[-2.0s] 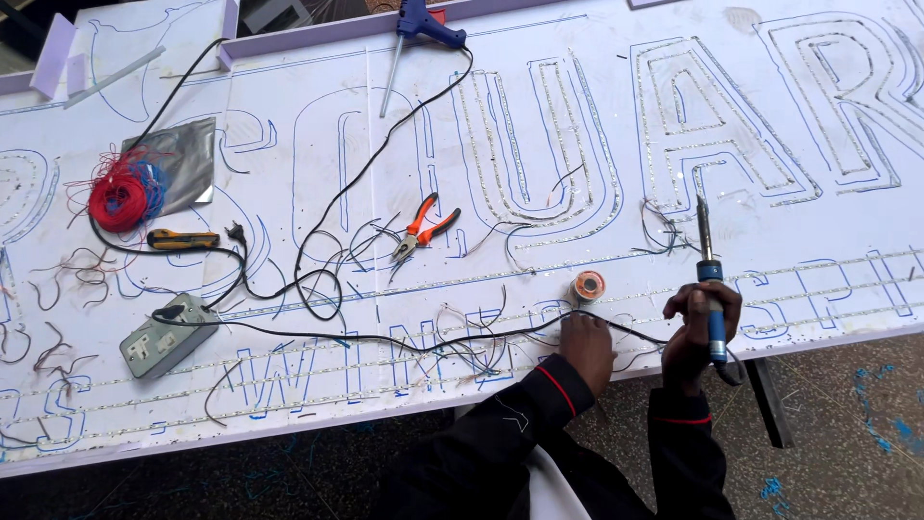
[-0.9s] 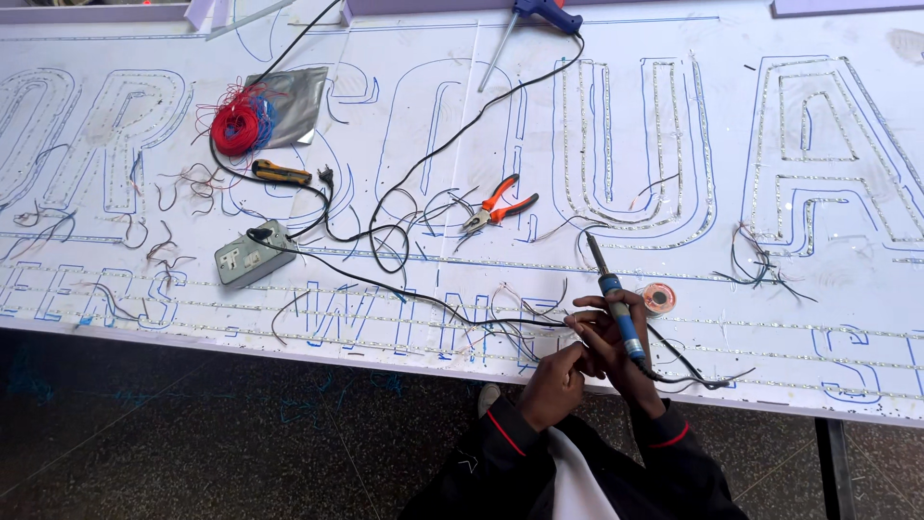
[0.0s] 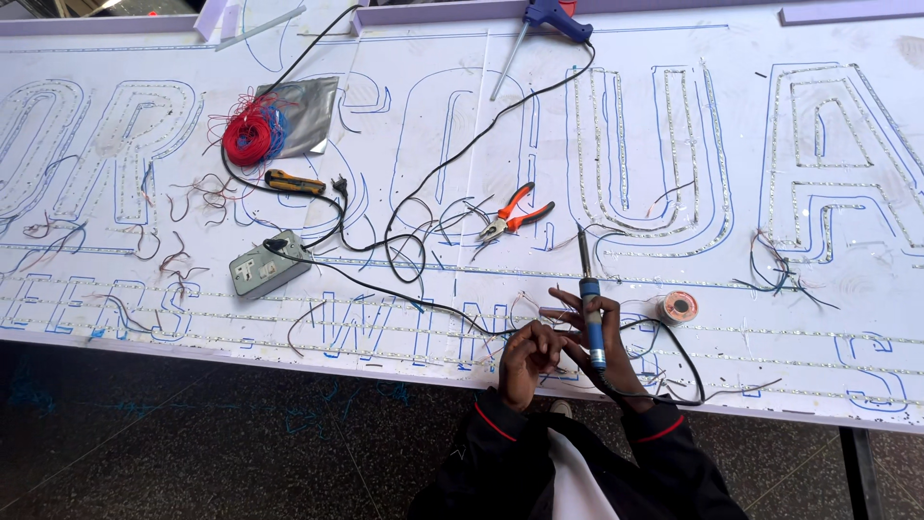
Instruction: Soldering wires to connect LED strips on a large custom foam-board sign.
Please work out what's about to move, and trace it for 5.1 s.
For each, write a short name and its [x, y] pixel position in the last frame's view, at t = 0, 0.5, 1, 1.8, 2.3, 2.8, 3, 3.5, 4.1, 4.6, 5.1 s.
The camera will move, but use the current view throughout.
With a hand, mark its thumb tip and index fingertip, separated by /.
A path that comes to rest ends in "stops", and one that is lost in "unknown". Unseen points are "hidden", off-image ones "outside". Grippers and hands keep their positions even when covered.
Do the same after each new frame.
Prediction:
blue soldering iron: [591, 293] [602, 272] [598, 243] [605, 240] [603, 242] [605, 247] [609, 241] [609, 236] [606, 243] [606, 244] [594, 241]
grey power socket box: [270, 264] [270, 264] [270, 264] [273, 258] [227, 243] [213, 250] [171, 268] [172, 277] stops
left hand: [543, 343]/[541, 349] [480, 299]/[482, 289] [481, 277]/[482, 279] [289, 281]/[254, 240] [244, 258]/[204, 238] [225, 266]/[183, 250] [193, 265]/[148, 263] [348, 242]/[340, 227] [517, 336]/[517, 337] [496, 300]/[497, 296] [490, 313]/[496, 311]
right hand: [561, 339]/[587, 315] [591, 301]/[598, 284] [606, 236]/[604, 232] [614, 236]/[610, 232] [612, 238]/[609, 232] [616, 240]/[611, 237] [621, 238]/[616, 232] [621, 235]/[617, 227] [614, 240]/[609, 232] [613, 241]/[608, 234] [593, 252]/[587, 229]

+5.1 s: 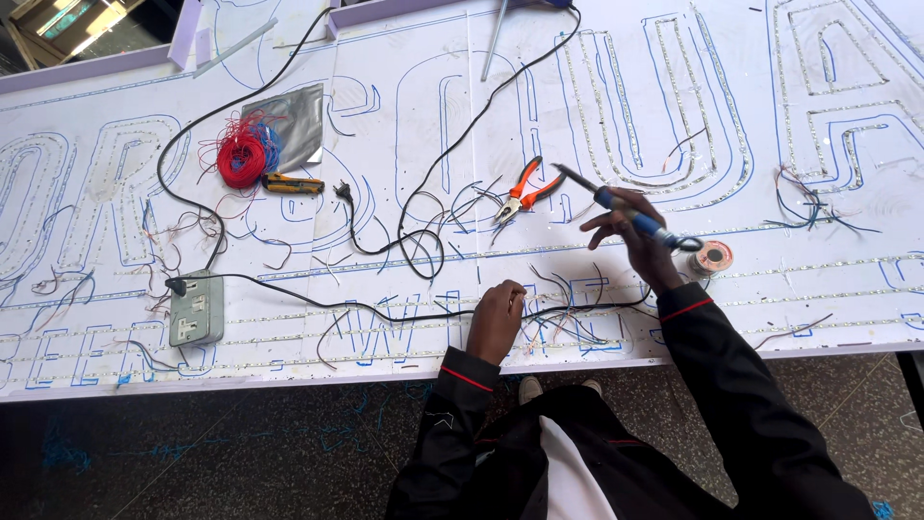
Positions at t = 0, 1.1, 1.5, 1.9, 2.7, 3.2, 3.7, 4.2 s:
blue soldering iron: [616, 204] [639, 249] [699, 264] [694, 283] [662, 266] stops
left hand: [518, 295]/[523, 293] [512, 279]/[517, 284] [516, 283]/[518, 287] [518, 282]/[519, 288] [489, 387]/[471, 285] outside/[774, 489] [445, 324]/[512, 291] outside/[714, 495]
right hand: [618, 215]/[607, 192] [565, 288]/[604, 273] [603, 278]/[658, 268] [613, 309]/[654, 296] [604, 283]/[633, 283] [610, 285]/[636, 286] [606, 279]/[632, 283] [604, 279]/[629, 282]

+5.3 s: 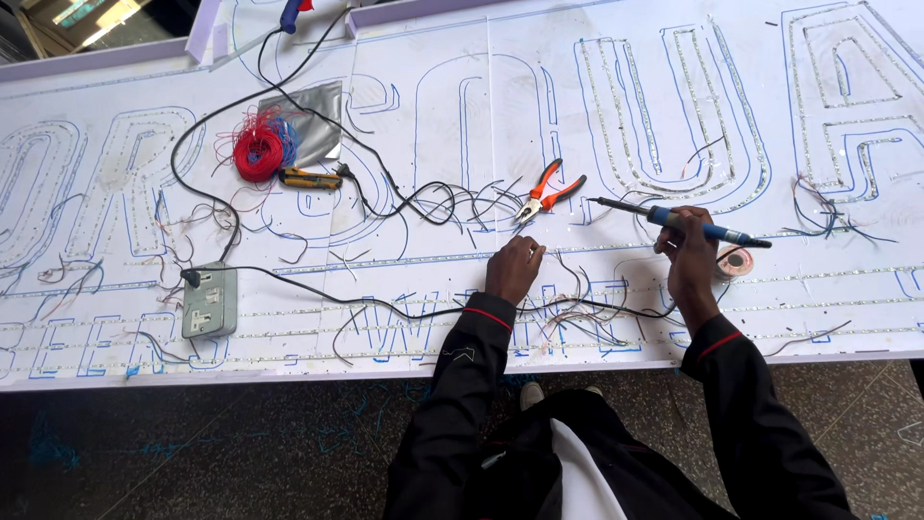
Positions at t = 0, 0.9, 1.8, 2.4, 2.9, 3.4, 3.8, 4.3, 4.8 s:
left hand: [542, 246]/[535, 255] [541, 263]/[537, 263] [558, 345]/[572, 287] [562, 308]/[533, 296] [548, 312]/[547, 321] [646, 460]/[714, 417] [628, 397]/[632, 375] [555, 280]/[550, 259] [590, 280]/[588, 280]
right hand: [686, 210]/[675, 210] [696, 212]/[682, 211] [701, 217]/[682, 217] [700, 212]/[684, 212] [700, 212]/[683, 213] [706, 208]/[693, 209] [704, 215]/[692, 218] [701, 214]/[686, 214] [697, 212]/[681, 210]

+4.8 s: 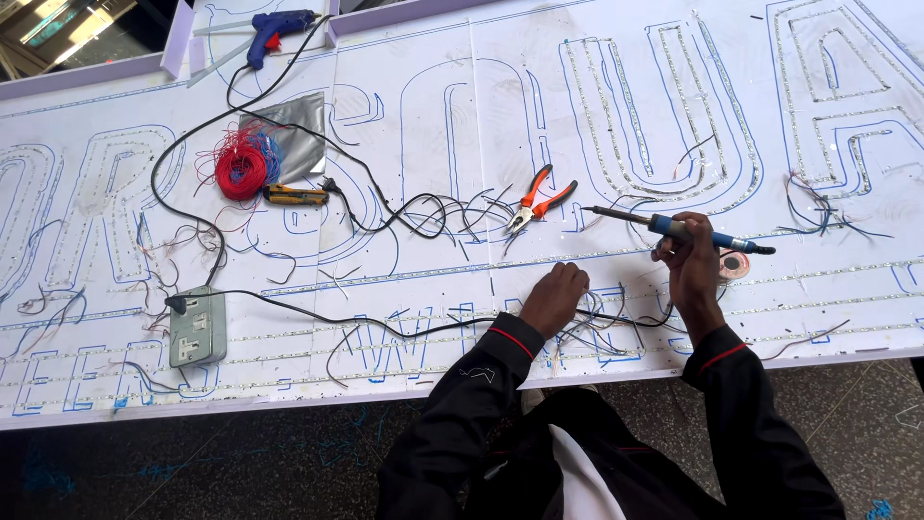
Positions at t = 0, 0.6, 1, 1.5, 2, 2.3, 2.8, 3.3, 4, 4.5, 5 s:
blue soldering iron: [670, 227] [660, 225] [653, 210] [669, 221] [661, 228] [675, 226] stops
short thin wire piece: hidden hidden hidden [570, 258] [584, 267] [588, 278] stops
left hand: [585, 288]/[583, 287] [565, 266]/[563, 261] [538, 258]/[535, 258] [567, 251]/[562, 249] [571, 256]/[566, 256] [591, 259]/[586, 260] [586, 257]/[582, 257] stops
right hand: [692, 217]/[675, 215] [678, 217]/[668, 217] [666, 205]/[659, 201] [677, 203]/[676, 216] [667, 207]/[666, 222] [685, 204]/[683, 219] [679, 204]/[678, 218] stops

